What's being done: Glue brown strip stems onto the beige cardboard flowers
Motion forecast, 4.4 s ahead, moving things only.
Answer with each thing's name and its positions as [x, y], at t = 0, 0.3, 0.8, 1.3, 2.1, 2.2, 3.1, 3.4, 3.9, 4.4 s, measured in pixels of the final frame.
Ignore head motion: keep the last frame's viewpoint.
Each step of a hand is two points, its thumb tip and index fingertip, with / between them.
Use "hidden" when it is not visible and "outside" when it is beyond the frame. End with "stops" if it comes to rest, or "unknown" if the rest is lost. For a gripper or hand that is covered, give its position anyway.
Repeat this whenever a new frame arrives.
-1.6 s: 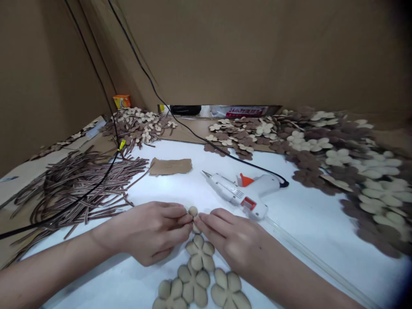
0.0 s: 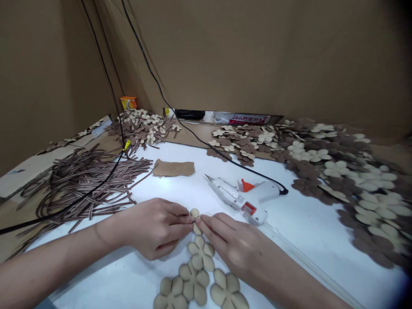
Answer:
beige flower with brown strip stem: [196, 221] [195, 221] [195, 224] [193, 223] [188, 231] [187, 230] [180, 195] [178, 197] stops
left hand: [180, 238]/[193, 237] [181, 239]/[195, 235] [180, 230]/[196, 225] [183, 212]/[190, 211] [185, 222]/[190, 211] [186, 225]/[192, 217] [180, 188]/[188, 195] [182, 194]/[188, 200] [183, 192]/[191, 199] [180, 190]/[189, 200]
right hand: [216, 235]/[196, 220] [213, 233]/[196, 219] [215, 234]/[197, 222] [216, 234]/[197, 220] [200, 231]/[194, 230] [198, 226]/[192, 222] [171, 205]/[186, 184] [178, 208]/[187, 187] [188, 204]/[188, 188] [198, 199]/[187, 193]

